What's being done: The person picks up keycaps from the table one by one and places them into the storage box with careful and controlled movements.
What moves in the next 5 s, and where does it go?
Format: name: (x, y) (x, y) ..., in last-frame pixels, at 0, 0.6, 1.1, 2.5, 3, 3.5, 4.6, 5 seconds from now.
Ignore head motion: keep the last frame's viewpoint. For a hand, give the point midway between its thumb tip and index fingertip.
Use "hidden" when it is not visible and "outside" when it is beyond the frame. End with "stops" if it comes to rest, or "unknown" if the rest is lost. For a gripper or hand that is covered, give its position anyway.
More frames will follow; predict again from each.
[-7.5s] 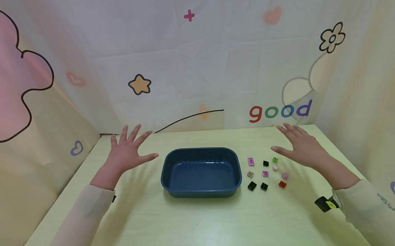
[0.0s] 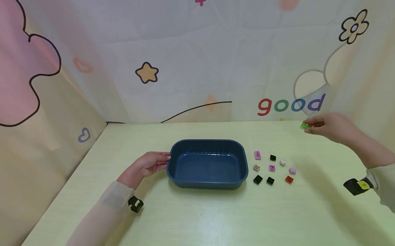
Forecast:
green keycap: (304, 126) (293, 110) (273, 108) (218, 118) (206, 128) (199, 142) (193, 151) (191, 154)
right hand: (301, 128) (290, 112) (271, 111) (219, 120) (207, 128) (201, 140) (194, 149) (193, 152)

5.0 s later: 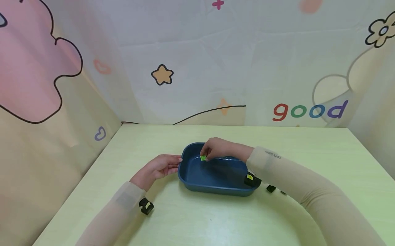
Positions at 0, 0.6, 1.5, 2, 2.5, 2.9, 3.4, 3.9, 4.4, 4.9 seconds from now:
green keycap: (203, 158) (201, 165) (199, 170) stops
right hand: (205, 156) (203, 162) (201, 167) (201, 166) (201, 161) (204, 152) (217, 139) (242, 134) (266, 138) (286, 147)

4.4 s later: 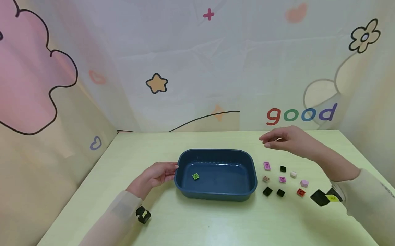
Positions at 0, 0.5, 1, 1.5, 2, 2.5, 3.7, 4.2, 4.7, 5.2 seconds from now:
light pink keycap: (304, 183) (304, 183) (304, 183) (304, 183) (304, 183) (304, 183) (307, 182) (310, 175) (310, 166) (303, 156)
right hand: (260, 143) (280, 150) (298, 160) (305, 172) (306, 179) (302, 179) (302, 177) (305, 171) (304, 164) (297, 155)

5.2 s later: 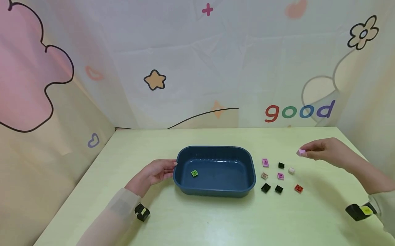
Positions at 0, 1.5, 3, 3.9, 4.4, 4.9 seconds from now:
light pink keycap: (301, 152) (269, 127) (219, 131) (204, 143) (202, 155) (203, 166)
right hand: (295, 151) (266, 128) (218, 133) (204, 142) (202, 154) (203, 163)

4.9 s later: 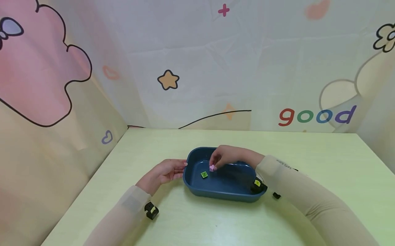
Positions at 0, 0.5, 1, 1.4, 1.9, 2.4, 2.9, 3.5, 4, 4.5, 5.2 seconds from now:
right hand: (213, 165) (214, 165) (214, 167) (215, 168) (214, 168) (214, 168) (216, 160) (227, 144) (248, 142) (273, 149) (300, 174)

